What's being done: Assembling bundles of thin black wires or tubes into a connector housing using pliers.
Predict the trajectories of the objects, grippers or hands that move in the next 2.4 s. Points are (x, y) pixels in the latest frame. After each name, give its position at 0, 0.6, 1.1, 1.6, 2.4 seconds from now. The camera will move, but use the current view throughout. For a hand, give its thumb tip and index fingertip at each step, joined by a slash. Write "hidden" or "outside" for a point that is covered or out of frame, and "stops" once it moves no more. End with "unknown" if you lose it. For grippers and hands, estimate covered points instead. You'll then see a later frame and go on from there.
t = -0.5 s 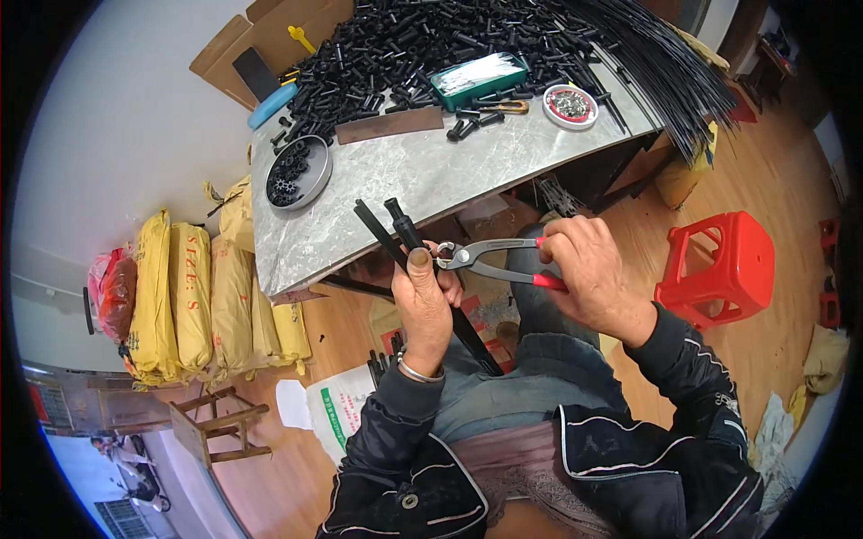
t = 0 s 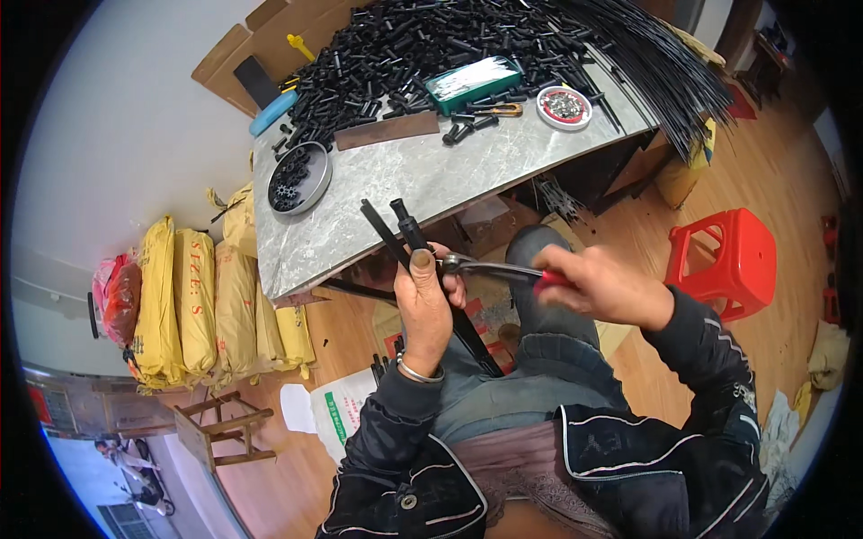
red-handled pliers: (502, 271) (514, 312) (519, 301) (519, 282) (524, 312)
left hand: (415, 250)/(444, 257) (414, 259)/(453, 269) (427, 264)/(460, 271) (428, 270)/(465, 273) (426, 266)/(468, 272)
right hand: (550, 297)/(551, 279) (544, 355)/(544, 354) (548, 339)/(542, 319) (561, 317)/(555, 289) (545, 340)/(543, 344)

